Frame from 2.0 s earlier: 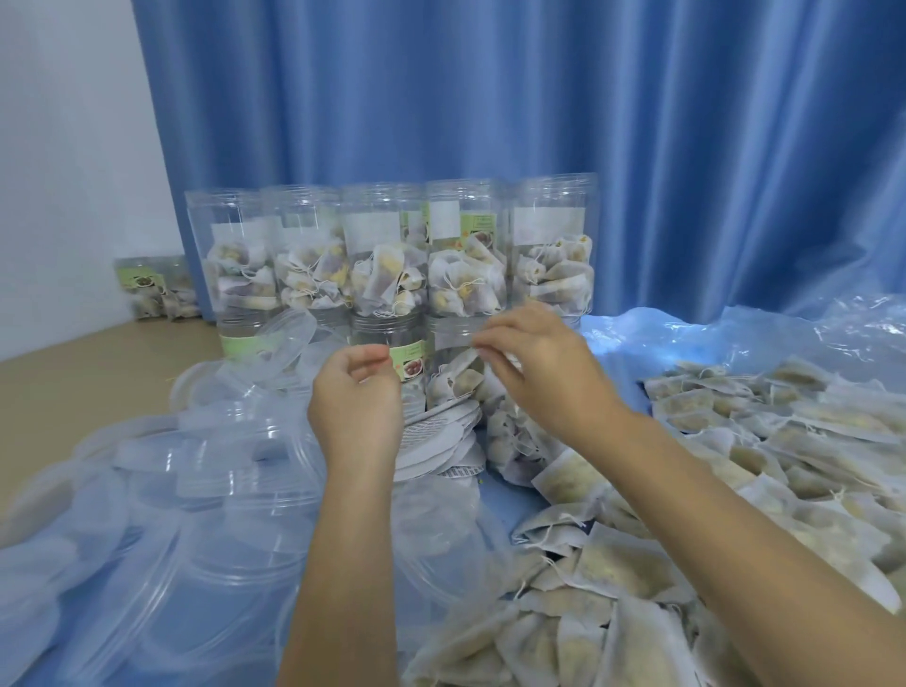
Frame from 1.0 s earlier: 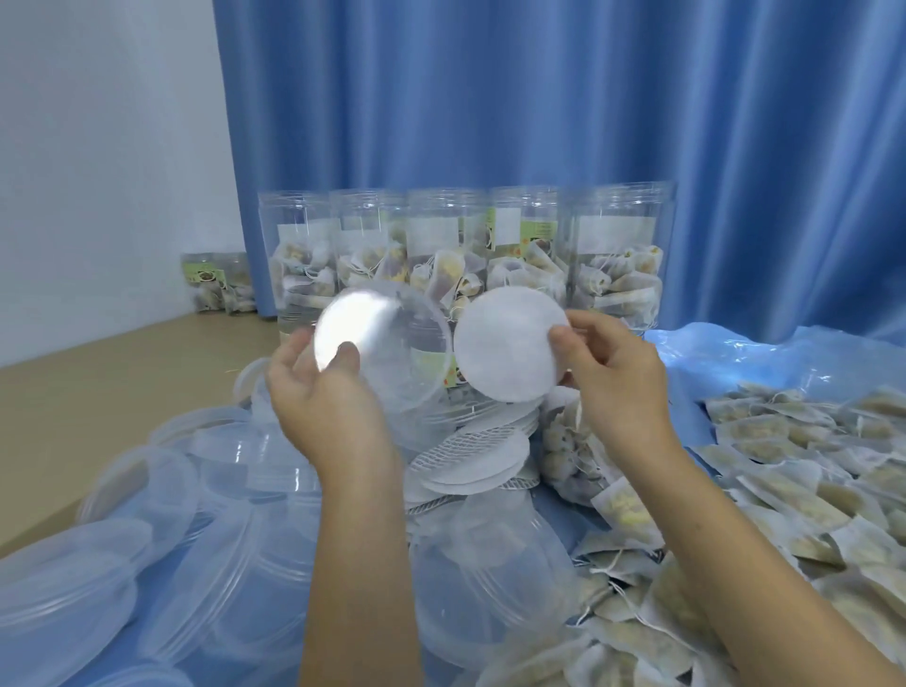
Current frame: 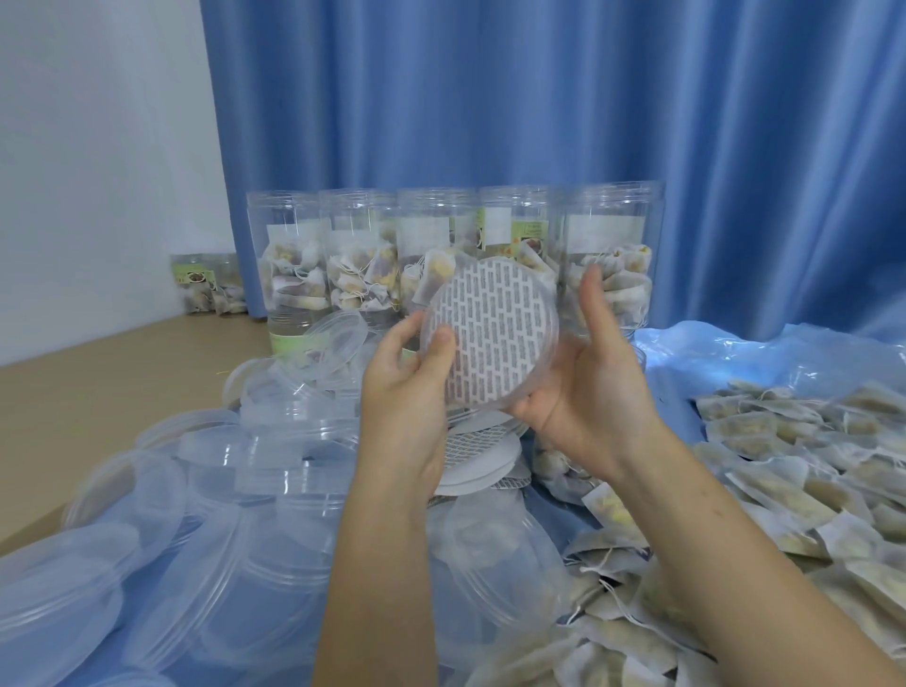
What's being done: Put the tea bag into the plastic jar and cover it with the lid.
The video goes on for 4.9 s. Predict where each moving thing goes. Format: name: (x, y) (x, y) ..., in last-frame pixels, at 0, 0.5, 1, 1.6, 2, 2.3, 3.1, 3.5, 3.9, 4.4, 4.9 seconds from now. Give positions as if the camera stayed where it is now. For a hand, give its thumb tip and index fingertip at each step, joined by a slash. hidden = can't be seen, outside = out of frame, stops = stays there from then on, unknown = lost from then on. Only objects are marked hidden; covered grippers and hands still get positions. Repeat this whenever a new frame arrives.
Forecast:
clear plastic jar of tea bags: (578, 439) (578, 439) (578, 439) (617, 412) (556, 320) (488, 366) (468, 375) (458, 366) (479, 339) (307, 339) (42, 446)
clear plastic lid: (490, 333) (506, 354) (587, 349) (601, 348) (628, 281) (564, 356) (549, 352) (524, 333) (509, 295) (314, 274) (1, 352)
round white printed seal liner: (490, 333) (507, 351) (580, 343) (614, 345) (662, 276) (637, 286) (571, 314) (540, 327) (530, 286) (211, 242) outside
left hand: (447, 327)/(441, 307) (490, 312)/(510, 311) (480, 331)/(488, 336) (492, 341)/(494, 347) (511, 300)/(505, 300) (437, 334)/(450, 327) (416, 336)/(436, 350) (386, 337)/(417, 345) (471, 366)/(460, 244) (275, 397)/(201, 248) outside
right hand: (559, 278)/(472, 306) (456, 411)/(466, 300) (525, 364)/(541, 329) (567, 384)/(575, 313) (626, 277)/(636, 214) (599, 362)/(583, 257) (556, 429)/(547, 262) (505, 405)/(563, 248) (488, 375)/(561, 244) (175, 351)/(244, 227) outside

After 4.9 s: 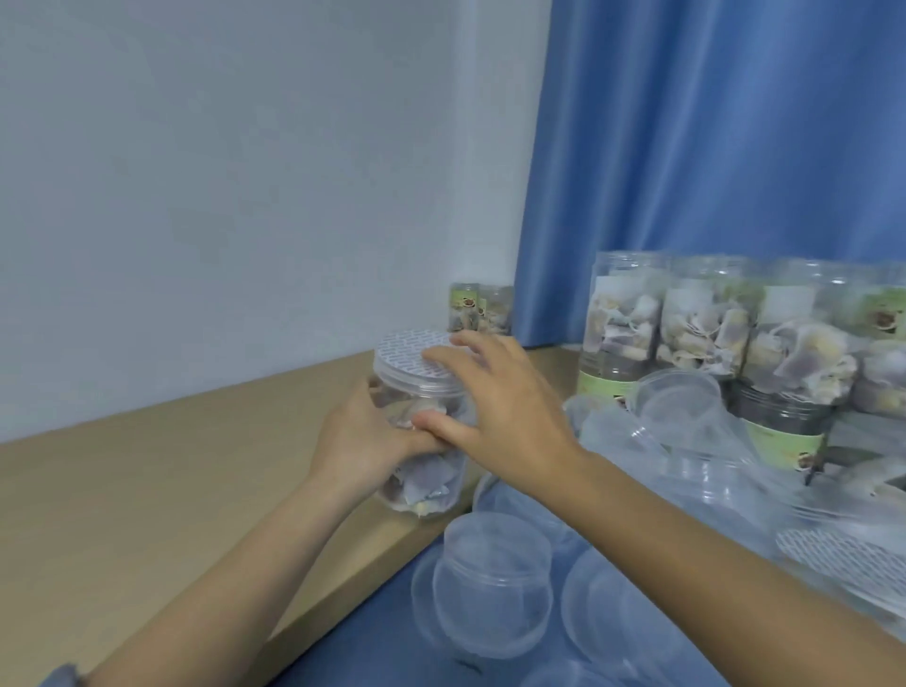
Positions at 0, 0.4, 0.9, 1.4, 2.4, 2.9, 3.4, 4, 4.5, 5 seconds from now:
clear plastic jar of tea bags: (422, 429) (430, 429) (519, 318) stops
clear plastic lid: (422, 357) (429, 363) (526, 289) (526, 289) hidden hidden hidden hidden hidden hidden
left hand: (452, 437)/(408, 384) (458, 416)/(415, 379) (512, 371)/(516, 348) (703, 347)/(733, 332) outside outside outside outside (894, 455)/(830, 420) (814, 514)/(812, 469)
right hand: (414, 413)/(424, 348) (417, 390)/(447, 339) (509, 351)/(518, 324) (703, 321)/(682, 301) outside outside outside outside outside (888, 561)/(897, 561)

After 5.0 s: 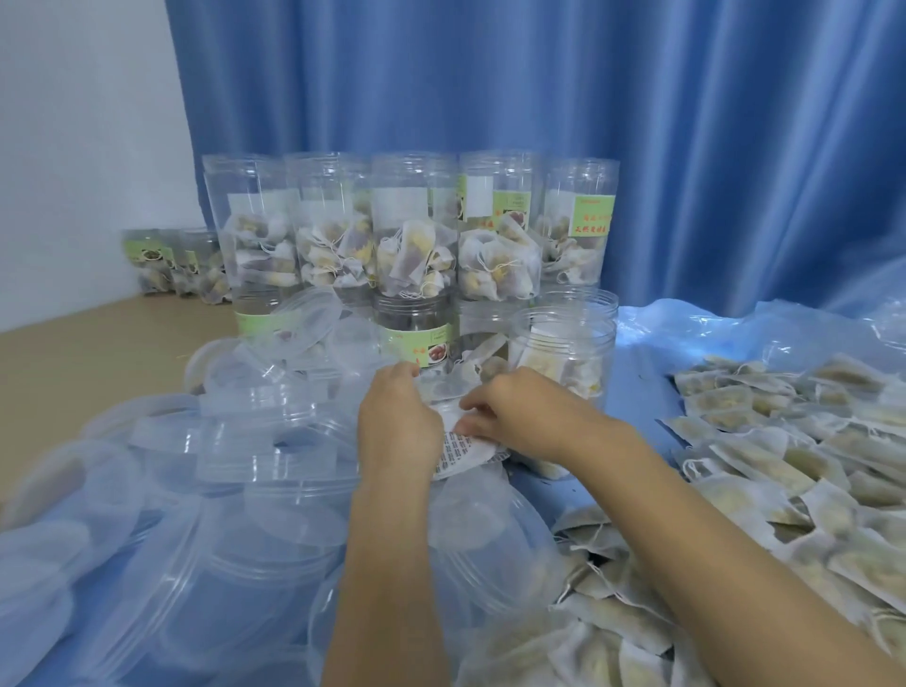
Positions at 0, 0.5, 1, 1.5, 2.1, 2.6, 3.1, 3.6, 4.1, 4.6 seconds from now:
clear plastic jar of tea bags: (561, 385) (561, 385) (561, 385) (561, 385) (561, 385) (561, 385) (561, 385) (586, 395) (591, 284) (492, 342)
clear plastic lid: hidden (431, 400) (392, 338) (498, 291) (455, 283) (530, 308) (567, 312) (580, 333) (664, 246) (569, 339)
round white printed seal liner: hidden hidden (473, 392) (503, 292) (455, 283) (531, 308) (567, 309) (577, 333) (669, 245) hidden
left hand: (399, 401)/(407, 359) (436, 405)/(427, 386) (369, 301)/(380, 340) (513, 321)/(491, 285) (435, 312)/(418, 294) (539, 308)/(533, 302) (467, 316)/(470, 316) (484, 323)/(491, 323) (475, 251)/(481, 271) (405, 293)/(409, 307)
right hand: (451, 424)/(471, 420) (464, 436)/(456, 415) (487, 373)/(489, 390) (525, 292)/(503, 291) (516, 277)/(520, 256) (487, 374)/(495, 252) (517, 341)/(522, 289) (539, 381)/(547, 294) (611, 274)/(642, 174) (575, 418)/(550, 278)

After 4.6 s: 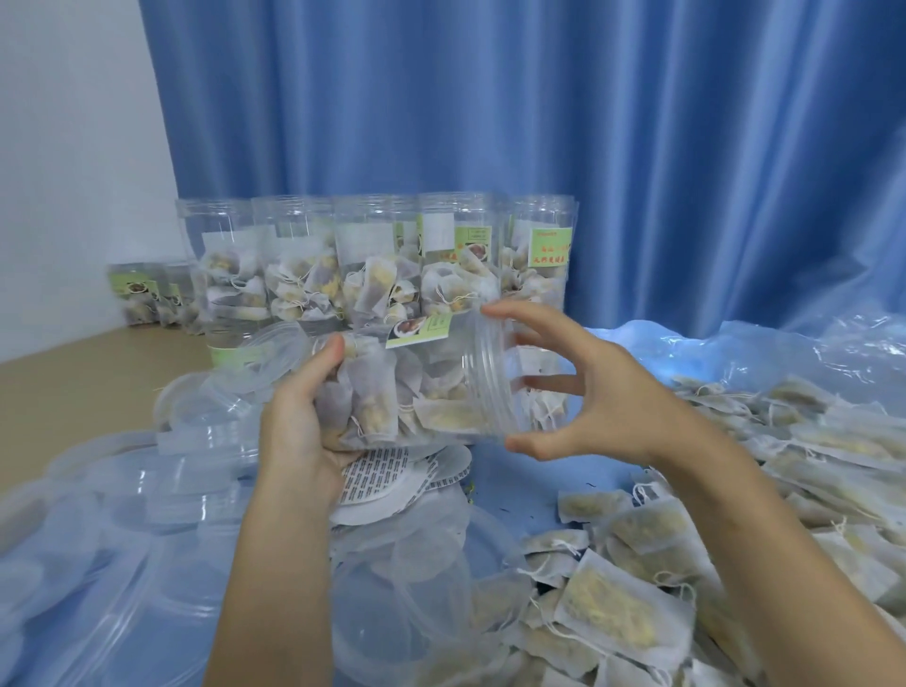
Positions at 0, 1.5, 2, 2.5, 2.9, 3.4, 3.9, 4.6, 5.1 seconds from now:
clear plastic jar of tea bags: (418, 382) outside outside (62, 316) (91, 266) hidden hidden hidden hidden
clear plastic jar of tea bags: (457, 252) (457, 252) (457, 252) (457, 252) (457, 252) (457, 252) (455, 250) (484, 280) (514, 438)
clear plastic lid: (498, 375) outside outside hidden hidden hidden hidden hidden hidden
white tea bag: (592, 506) (592, 506) (592, 506) (592, 506) (592, 506) (592, 506) (592, 506) (592, 506) (577, 452)
left hand: (350, 333)/(362, 343) (61, 342)/outside outside outside (33, 380)/(16, 346) (241, 329)/(230, 289) (465, 270)/(427, 250) (473, 290)/(442, 262) (498, 404)/(471, 379)
right hand: (507, 450)/(476, 319) outside/(68, 153) outside (40, 335)/(41, 257) outside (166, 275)/(166, 267) (450, 233)/(470, 166) (481, 265)/(519, 203) (490, 432)/(534, 364)

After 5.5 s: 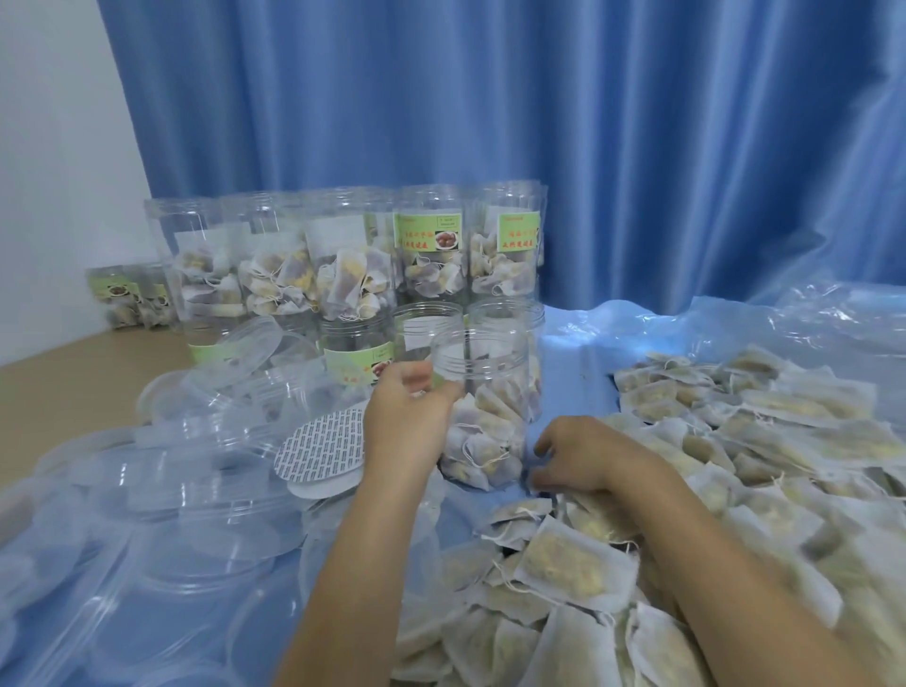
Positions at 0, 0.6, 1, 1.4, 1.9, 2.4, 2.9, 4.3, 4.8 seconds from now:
clear plastic jar of tea bags: (481, 409) (481, 409) (481, 409) (481, 409) (481, 409) (481, 409) (481, 409) (462, 344) (339, 351)
clear plastic lid: hidden hidden hidden (288, 403) (254, 409) (324, 357) (356, 345) (505, 289) (440, 336)
round white printed seal liner: (323, 446) (323, 446) (323, 446) (351, 457) (339, 407) (365, 339) (355, 345) (503, 283) hidden
white tea bag: (517, 364) (491, 293) hidden hidden hidden hidden hidden hidden hidden
left hand: (458, 377)/(438, 362) (357, 362)/(357, 351) (303, 376)/(305, 365) (271, 436)/(266, 386) (246, 405)/(231, 390) (237, 342)/(286, 351) (294, 315)/(325, 325) (367, 335)/(354, 346) (300, 330)/(320, 348)
right hand: (535, 476)/(544, 463) (487, 286)/(494, 271) (328, 430)/(364, 395) (349, 458)/(352, 412) (364, 412)/(367, 403) (399, 353)/(395, 318) (292, 422)/(362, 271) (455, 324)/(480, 247) (444, 373)/(433, 255)

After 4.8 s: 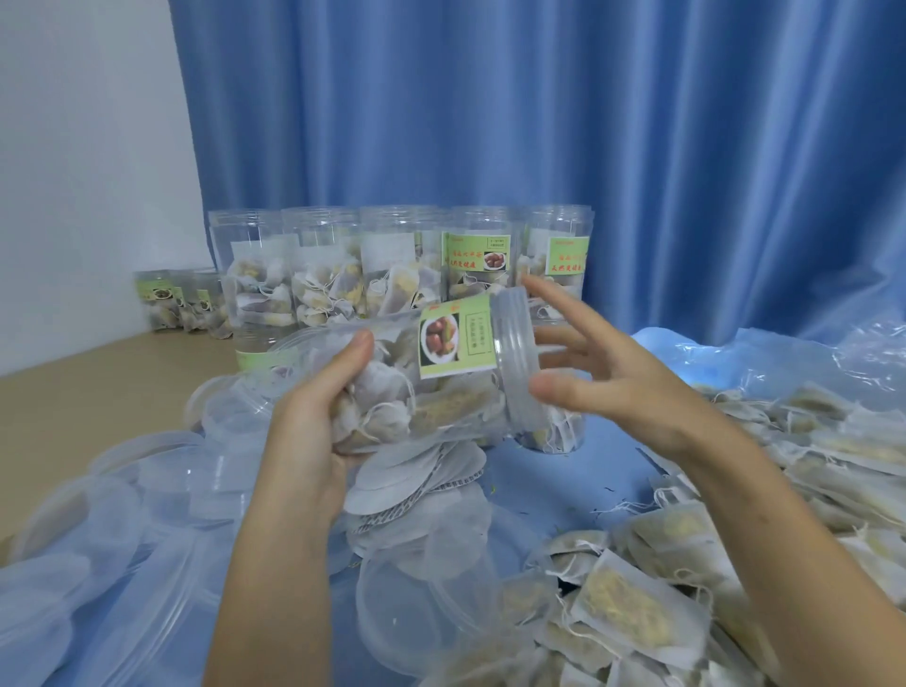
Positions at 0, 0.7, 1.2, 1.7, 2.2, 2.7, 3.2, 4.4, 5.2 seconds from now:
clear plastic jar of tea bags: (425, 371) (407, 409) (411, 389) (315, 290) outside (33, 379) (194, 323) (269, 294) (269, 294)
clear plastic lid: (518, 360) (487, 395) (498, 382) (353, 245) outside (34, 327) (205, 295) (263, 264) (263, 264)
round white printed seal liner: hidden hidden hidden (359, 241) outside (44, 325) (210, 296) (262, 262) (262, 262)
left hand: (380, 347)/(397, 365) (357, 367)/(386, 387) (356, 362)/(365, 361) (248, 310)/(246, 241) outside (71, 397)/(60, 384) (167, 284)/(175, 257) (223, 316)/(222, 303) (132, 270)/(141, 255)
right hand: (528, 399)/(513, 278) (512, 472)/(449, 359) (474, 371)/(488, 303) (253, 306)/(339, 168) outside outside/(47, 321) (184, 311)/(226, 303) (260, 307)/(293, 293) (131, 260)/(96, 247)

